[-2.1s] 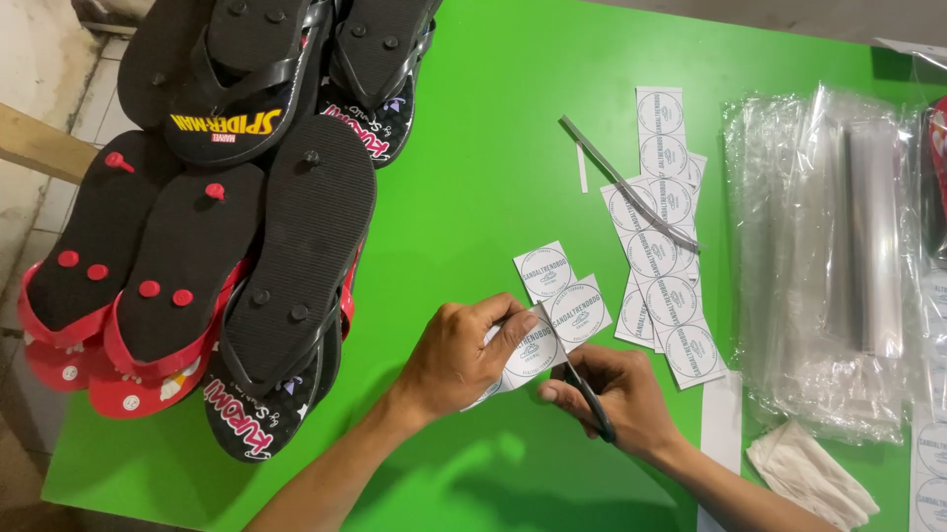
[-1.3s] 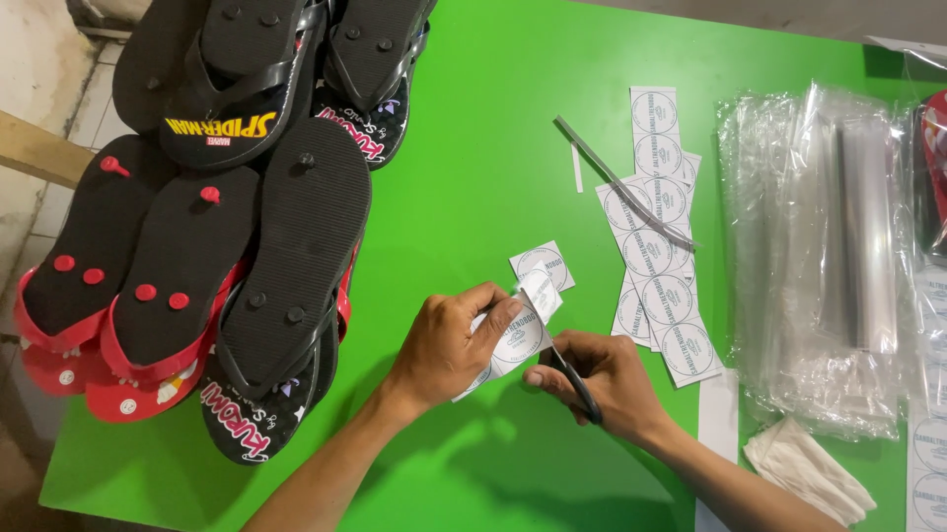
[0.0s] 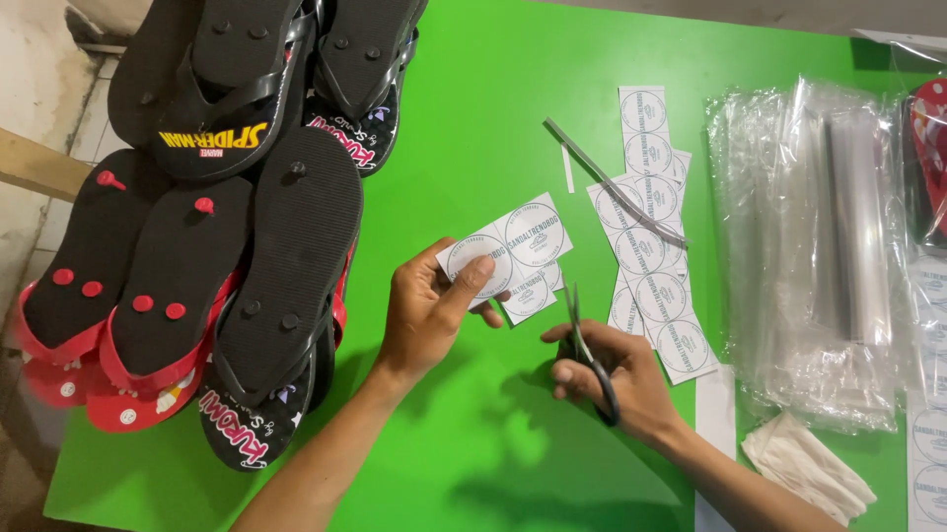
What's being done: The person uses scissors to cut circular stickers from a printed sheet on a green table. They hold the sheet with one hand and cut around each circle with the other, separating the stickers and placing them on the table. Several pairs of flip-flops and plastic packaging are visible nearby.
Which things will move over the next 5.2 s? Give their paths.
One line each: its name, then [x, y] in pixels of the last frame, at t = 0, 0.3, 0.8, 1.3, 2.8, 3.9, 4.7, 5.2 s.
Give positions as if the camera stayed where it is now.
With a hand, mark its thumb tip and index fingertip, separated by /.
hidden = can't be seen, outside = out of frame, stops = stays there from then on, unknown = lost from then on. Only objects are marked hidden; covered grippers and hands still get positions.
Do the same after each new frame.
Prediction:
short sticker strip: [505, 251] [527, 263] [532, 286] [535, 289] [533, 289] [533, 290] [532, 289] [518, 307]
left hand: [492, 261]/[500, 271] [515, 276]/[523, 273] [517, 306]/[522, 305] [519, 307]/[524, 307] [520, 305]/[527, 301] [518, 306]/[527, 303] [518, 305]/[525, 304] [525, 312]/[533, 304]
right hand: [553, 374]/[552, 337] [549, 384]/[539, 357] [547, 394]/[534, 364] [547, 395]/[535, 363] [545, 389]/[541, 369] [544, 387]/[542, 375] [539, 384]/[546, 382] [540, 379]/[545, 374]

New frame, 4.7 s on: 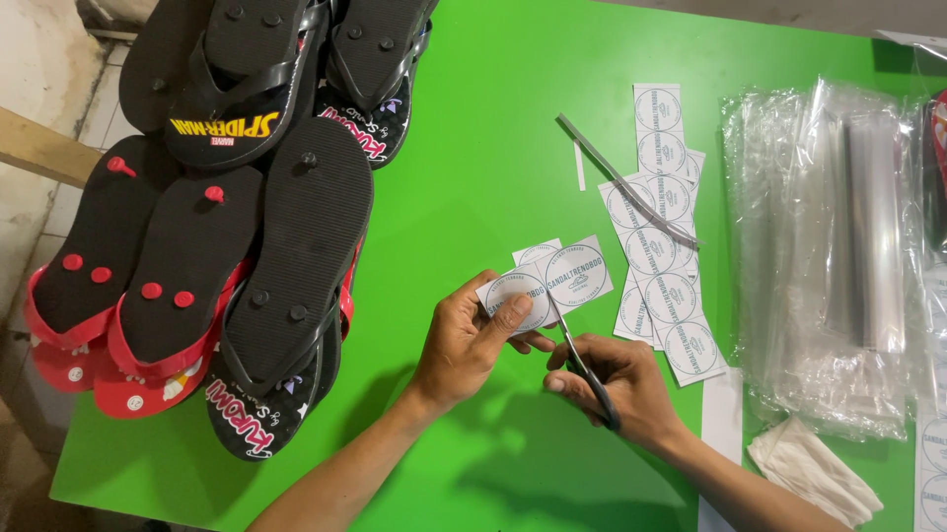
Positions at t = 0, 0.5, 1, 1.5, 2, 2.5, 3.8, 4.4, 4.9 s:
short sticker strip: [545, 287] [529, 305] [529, 306] [528, 308] [530, 311] [535, 319] [533, 323] stops
single square sticker: hidden [591, 282] [586, 286] [582, 286] [588, 293] [590, 297] [590, 299] stops
left hand: [530, 303]/[536, 301] [537, 310]/[544, 302] [539, 312]/[544, 310] [537, 310]/[543, 313] [541, 315]/[548, 325] [544, 319]/[551, 329] [535, 309]/[529, 327] stops

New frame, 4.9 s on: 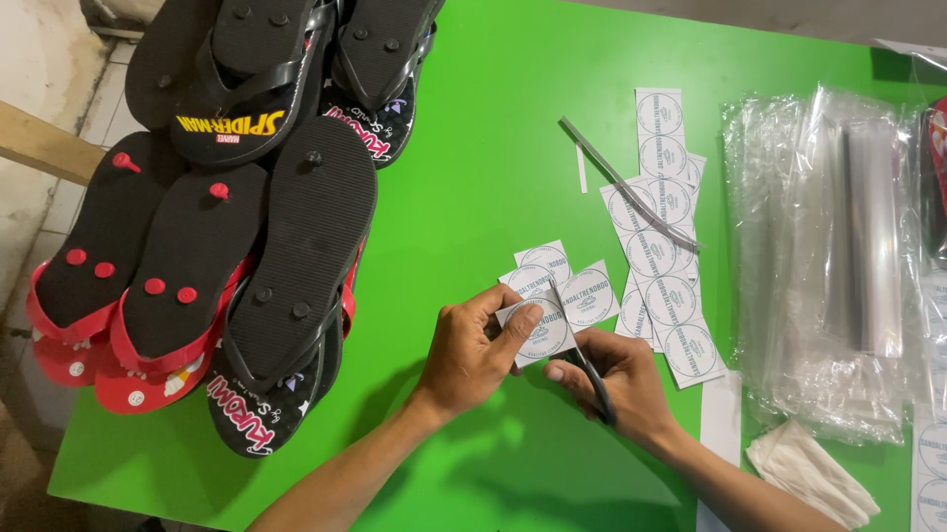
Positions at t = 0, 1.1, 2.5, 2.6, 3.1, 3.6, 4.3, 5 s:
black-handled scissors: [580, 355] [563, 341] [595, 276] [596, 274] [579, 281] [589, 284] [591, 290] [585, 285]
short sticker strip: [537, 328] [521, 314] [543, 289] [546, 285] [548, 291] stops
single square sticker: [589, 297] [563, 269] [563, 269] [563, 269] [567, 303] [561, 302] hidden hidden
left hand: [539, 314]/[532, 329] [519, 297]/[509, 323] [526, 272]/[516, 275] [535, 269]/[523, 264] [533, 306]/[535, 255] [530, 290]/[502, 266] [551, 325]/[526, 251] [550, 312]/[535, 254]
right hand: [548, 370]/[556, 372] [532, 357]/[546, 366] [574, 290]/[590, 245] [568, 288]/[589, 243] [562, 299]/[568, 242] [578, 303]/[587, 253] [577, 311]/[587, 259] [570, 310]/[579, 255]

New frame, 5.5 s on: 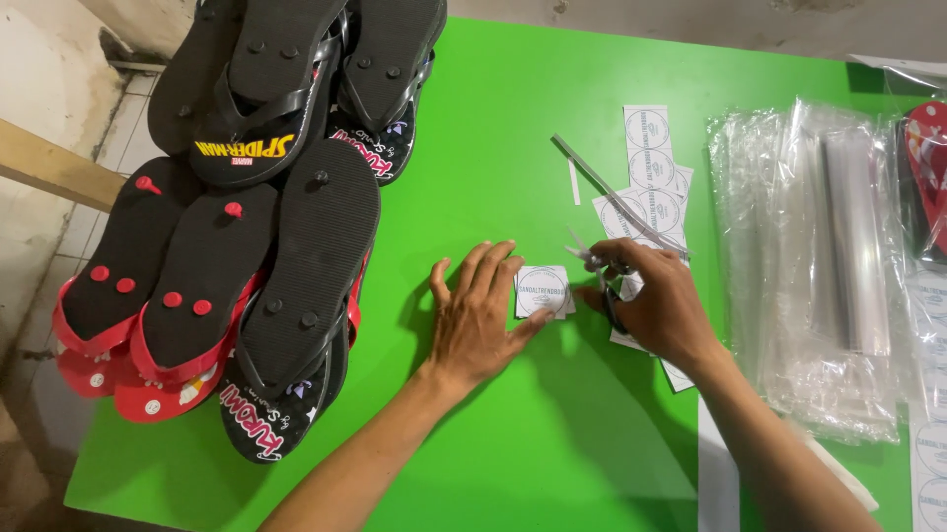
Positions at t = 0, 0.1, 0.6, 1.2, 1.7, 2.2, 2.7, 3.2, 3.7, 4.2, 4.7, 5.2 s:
black-handled scissors: [604, 278] [639, 242] [641, 223] [669, 205] [640, 199] [772, 187] [789, 221] [624, 300] [575, 375] stops
long sticker strip: [632, 229] [632, 229] [632, 229] [632, 229] [651, 300] [638, 275] [629, 242] [478, 329] [457, 313] [465, 318] [459, 320] [457, 323]
long thin paper trimming: [614, 199] [614, 199] [612, 193] [649, 173] [674, 190] stops
left hand: [552, 312]/[520, 265] [551, 311]/[518, 263] [549, 311]/[519, 261] [551, 312]/[518, 262] [549, 312]/[518, 262] [530, 302]/[513, 253] [561, 374]/[575, 306] [555, 344]/[550, 326] [522, 315]/[535, 325] [543, 325]/[550, 342] [544, 323]/[544, 356] [544, 323]/[545, 357]
right hand: [580, 302]/[591, 255] [616, 263]/[634, 223] [639, 241]/[639, 207] [654, 226]/[660, 192] [635, 223]/[632, 189] [748, 234]/[733, 196] [721, 290]/[724, 239] [563, 325]/[585, 293] [551, 405]/[547, 385] stops

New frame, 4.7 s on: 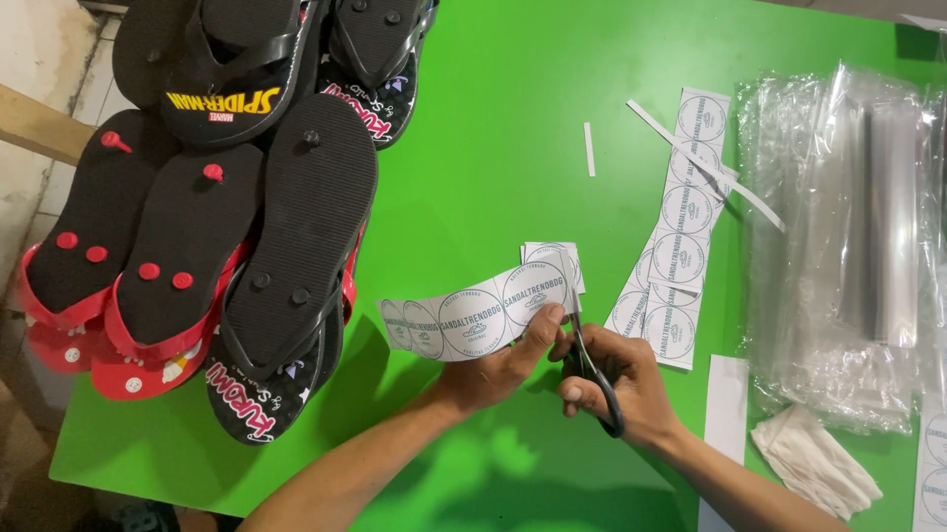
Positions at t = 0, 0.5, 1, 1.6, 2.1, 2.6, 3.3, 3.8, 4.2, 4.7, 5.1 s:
left hand: [560, 309]/[556, 343] [558, 309]/[557, 344] [558, 311]/[561, 338] [560, 308]/[565, 337] [557, 311]/[567, 320] [557, 309]/[567, 318] [556, 309]/[566, 318] [556, 309]/[563, 329] [562, 314]/[572, 325] [562, 312]/[564, 333] [561, 312]/[572, 323]
right hand: [562, 390]/[555, 364] [565, 390]/[555, 365] [562, 388]/[556, 365] [561, 385]/[558, 366] [559, 382]/[560, 371] [557, 378]/[562, 375] [556, 379]/[560, 373] [560, 376]/[561, 367] stops

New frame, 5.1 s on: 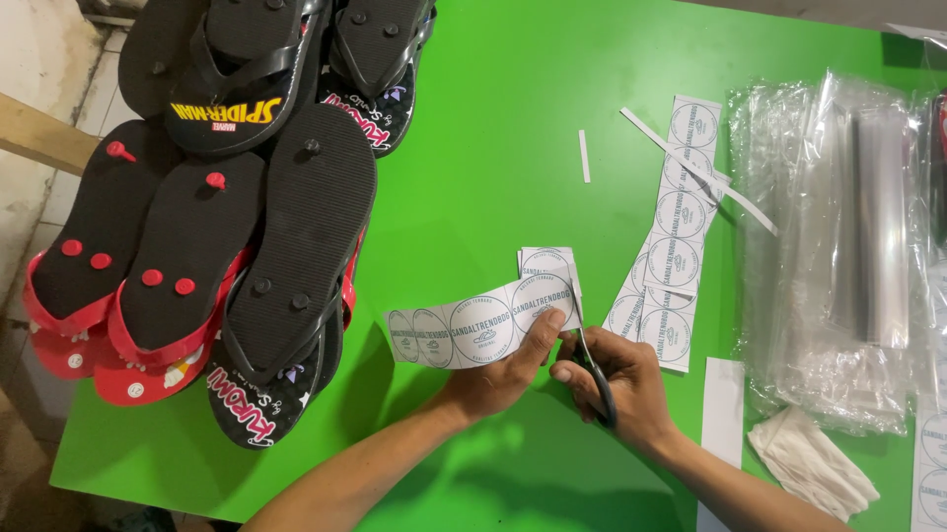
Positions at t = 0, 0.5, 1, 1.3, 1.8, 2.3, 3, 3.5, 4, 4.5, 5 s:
black-handled scissors: [587, 355] [590, 353] [597, 355] [597, 354] [596, 354] [596, 352] [595, 349] [642, 298] [642, 309] [601, 340] [572, 368]
long sticker strip: [482, 327] [483, 329] [492, 338] [492, 338] [492, 337] [492, 335] [492, 332] [481, 326] [502, 320] [454, 295] [489, 317]
left hand: [557, 314]/[567, 325] [564, 317]/[559, 343] [571, 326]/[590, 323] [571, 327]/[589, 327] [570, 326]/[586, 331] [570, 325]/[576, 345] [571, 321]/[584, 333] [563, 320]/[568, 324] [574, 339]/[560, 281] [508, 294]/[522, 276] [546, 316]/[558, 330]
right hand: [557, 371]/[562, 372] [561, 369]/[561, 361] [566, 368]/[569, 363] [565, 366]/[583, 373] [565, 366]/[574, 368] [564, 367]/[573, 369] [566, 364]/[568, 360] [636, 299]/[598, 298] [593, 326]/[610, 297] [578, 365]/[558, 338] [552, 399]/[537, 371]

